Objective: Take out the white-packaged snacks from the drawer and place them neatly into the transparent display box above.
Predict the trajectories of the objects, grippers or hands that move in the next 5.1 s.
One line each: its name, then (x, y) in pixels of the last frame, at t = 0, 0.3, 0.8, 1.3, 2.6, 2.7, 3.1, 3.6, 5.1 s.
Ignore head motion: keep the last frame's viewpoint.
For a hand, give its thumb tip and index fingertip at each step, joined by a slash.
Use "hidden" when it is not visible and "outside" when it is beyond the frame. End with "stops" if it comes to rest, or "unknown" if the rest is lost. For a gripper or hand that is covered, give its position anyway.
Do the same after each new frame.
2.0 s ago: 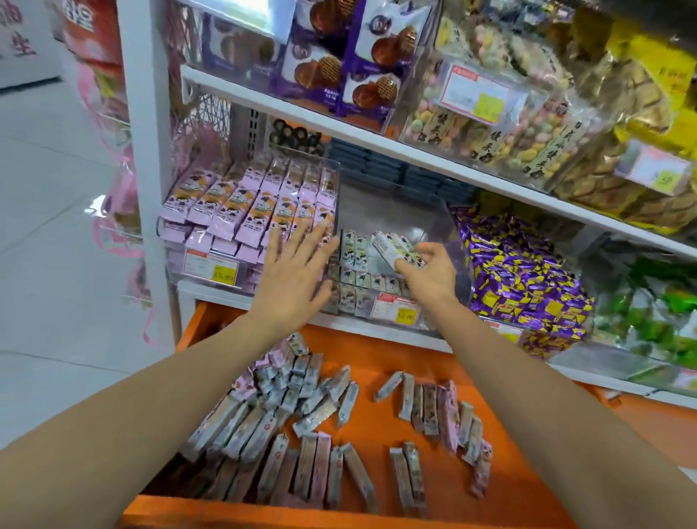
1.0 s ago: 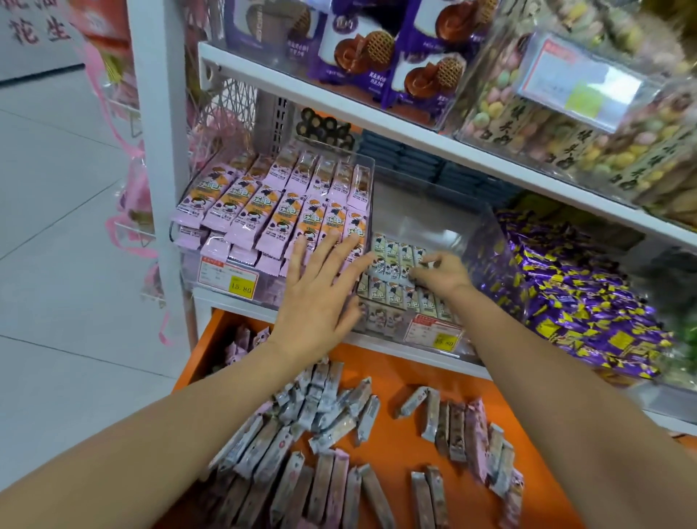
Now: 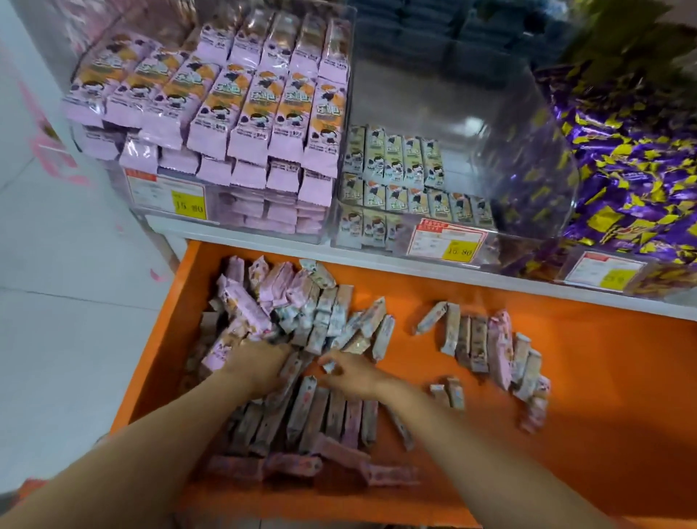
bunch of white snack packs: hidden hidden (318, 359) (329, 361) (328, 326) (338, 323) (425, 258) (472, 149) (461, 159)
left hand: (285, 368)/(284, 349) (302, 382)/(284, 354) (305, 363)/(288, 359) (338, 351)/(322, 336) (346, 335)/(323, 334) (360, 332)/(330, 334) (380, 245)/(382, 260) (335, 194)/(347, 153) (331, 193)/(349, 162)
right hand: (317, 375)/(317, 364) (294, 387)/(298, 371) (331, 356)/(334, 343) (339, 349)/(343, 335) (327, 385)/(348, 320) (335, 378)/(357, 315) (424, 304)/(457, 254) (475, 157)/(514, 158) (447, 180)/(444, 170)

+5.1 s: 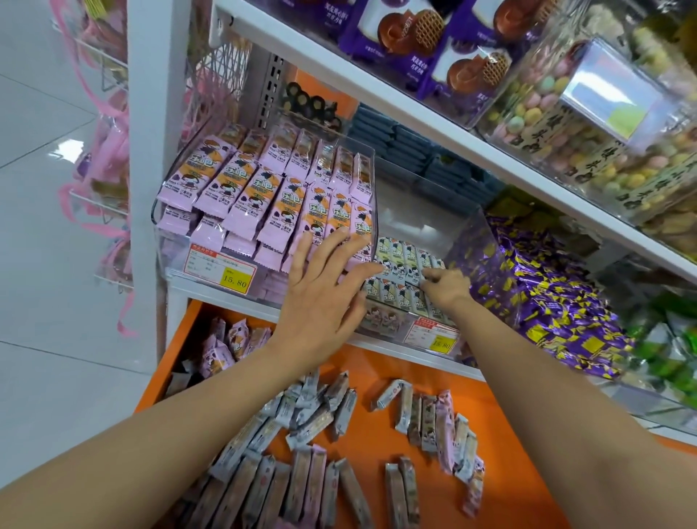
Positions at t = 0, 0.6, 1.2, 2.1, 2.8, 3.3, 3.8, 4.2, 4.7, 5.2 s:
white snack pack: hidden hidden hidden hidden (324, 443) (289, 438) (308, 440) (320, 444) (321, 445) (323, 450)
pink snack pack: hidden hidden (318, 486) (318, 486) (318, 486) (325, 509) (337, 442) (340, 445) (342, 457) (340, 485)
left hand: (360, 289)/(374, 267) (374, 311)/(387, 290) (296, 432)/(294, 422) (276, 435)/(271, 421) (325, 457)/(314, 456) (294, 437)/(285, 444) (314, 449)/(309, 440) (328, 442)/(322, 435) (336, 441)/(330, 436) (337, 468)/(332, 450)
right hand: (423, 280)/(420, 271) (440, 268)/(432, 256) (356, 423)/(349, 421) (328, 475)/(334, 470) (336, 426)/(332, 420) (316, 474)/(320, 455) (335, 432)/(336, 412) (339, 428)/(336, 410) (339, 424)/(342, 408) (331, 423)/(329, 399)

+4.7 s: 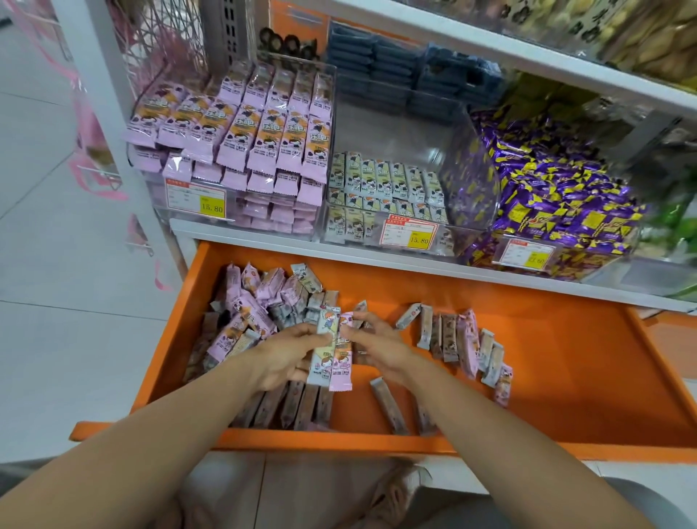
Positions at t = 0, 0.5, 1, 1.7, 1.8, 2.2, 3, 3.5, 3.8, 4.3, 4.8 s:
white snack pack: (323, 346) (327, 351) (349, 317) (388, 169) (388, 157) (350, 191) hidden hidden hidden hidden hidden
pink snack pack: (342, 352) (341, 373) (336, 358) (296, 213) (290, 204) (287, 211) (297, 182) (265, 120) (250, 103) (184, 55) hidden
left hand: (335, 340)/(333, 340) (339, 362)/(335, 350) (331, 364)/(328, 360) (282, 219)/(285, 232) (272, 209)/(277, 225) (269, 222)/(279, 229) (300, 203)/(303, 188) (203, 170)/(205, 126) (195, 179)/(203, 130) (174, 186)/(179, 131) (176, 198)/(177, 130)
right hand: (339, 328)/(343, 317) (329, 327)/(332, 313) (362, 301)/(362, 301) (412, 146)/(419, 153) (409, 135)/(420, 140) (349, 183)/(358, 178) (305, 182)/(314, 170) (267, 99)/(276, 110) (248, 131)/(278, 104) (205, 81)/(225, 66) (186, 76)/(210, 73)

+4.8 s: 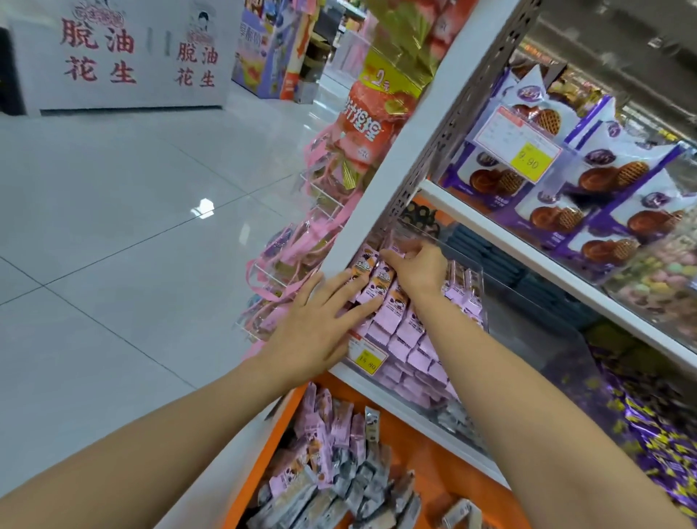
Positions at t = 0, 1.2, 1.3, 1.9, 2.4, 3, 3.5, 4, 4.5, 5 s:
pink snack pack: hidden hidden hidden hidden hidden (348, 415) (373, 450) (380, 497) (399, 487) (475, 375)
white snack pack: hidden hidden hidden hidden hidden (384, 463) (394, 472) (404, 486) (426, 505) (525, 406)
left hand: (340, 339)/(374, 294) (387, 477)/(389, 447) (367, 494)/(376, 458) (325, 482)/(348, 439) (325, 470)/(352, 445) (339, 463)/(356, 445) (368, 430)/(371, 436) (375, 508)/(379, 500) (403, 509)/(400, 476) (481, 395)/(464, 358)
right hand: (384, 247)/(398, 248) (452, 473)/(446, 475) (439, 498)/(433, 494) (374, 472)/(382, 453) (369, 470)/(379, 442) (380, 484)/(387, 472) (399, 483)/(396, 466) (397, 518)/(406, 469) (412, 508)/(416, 476) (520, 413)/(520, 398)

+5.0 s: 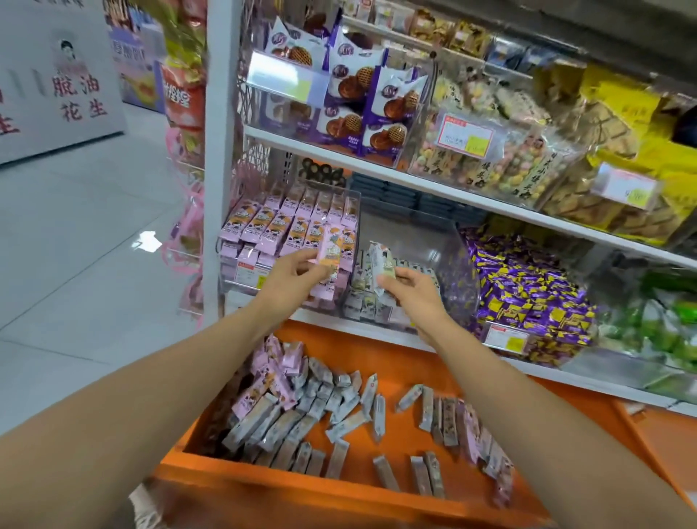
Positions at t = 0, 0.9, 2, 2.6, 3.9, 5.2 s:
pink snack pack: (328, 257) (332, 252) (273, 195) (265, 193) hidden hidden
left hand: (330, 267)/(323, 251) (332, 252)/(324, 239) (271, 202)/(258, 196) (270, 199)/(258, 184) (265, 197)/(253, 189) (319, 299)/(323, 298)
right hand: (374, 276)/(385, 271) (373, 266)/(374, 267) (297, 222)/(300, 203) (298, 223)/(298, 210) (299, 222)/(299, 212) (354, 302)/(352, 313)

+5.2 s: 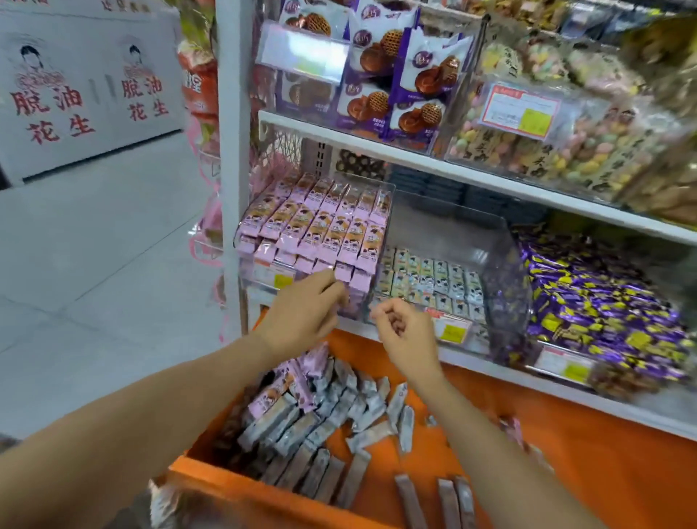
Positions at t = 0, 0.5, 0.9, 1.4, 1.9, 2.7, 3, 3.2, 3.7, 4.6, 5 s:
pair of pink snack packs: hidden hidden (305, 386) (310, 367) (313, 379) (321, 406) (322, 417) (331, 402) (330, 380) (321, 337) (348, 229)
left hand: (333, 304)/(339, 303) (297, 390)/(302, 354) (287, 378)/(298, 360) (304, 362)/(296, 359) (301, 361)/(306, 367) (305, 404)/(318, 385) (313, 425)/(331, 397) (319, 404)/(319, 382) (320, 365)/(323, 365) (313, 312)/(314, 323) (310, 215)/(316, 226)
right hand: (374, 309)/(371, 322) (351, 398)/(347, 389) (311, 360)/(314, 342) (328, 370)/(333, 359) (340, 370)/(336, 368) (347, 372)/(359, 384) (338, 384)/(340, 388) (349, 374)/(347, 385) (353, 375)/(342, 382) (314, 357)/(325, 330) (350, 241)/(361, 230)

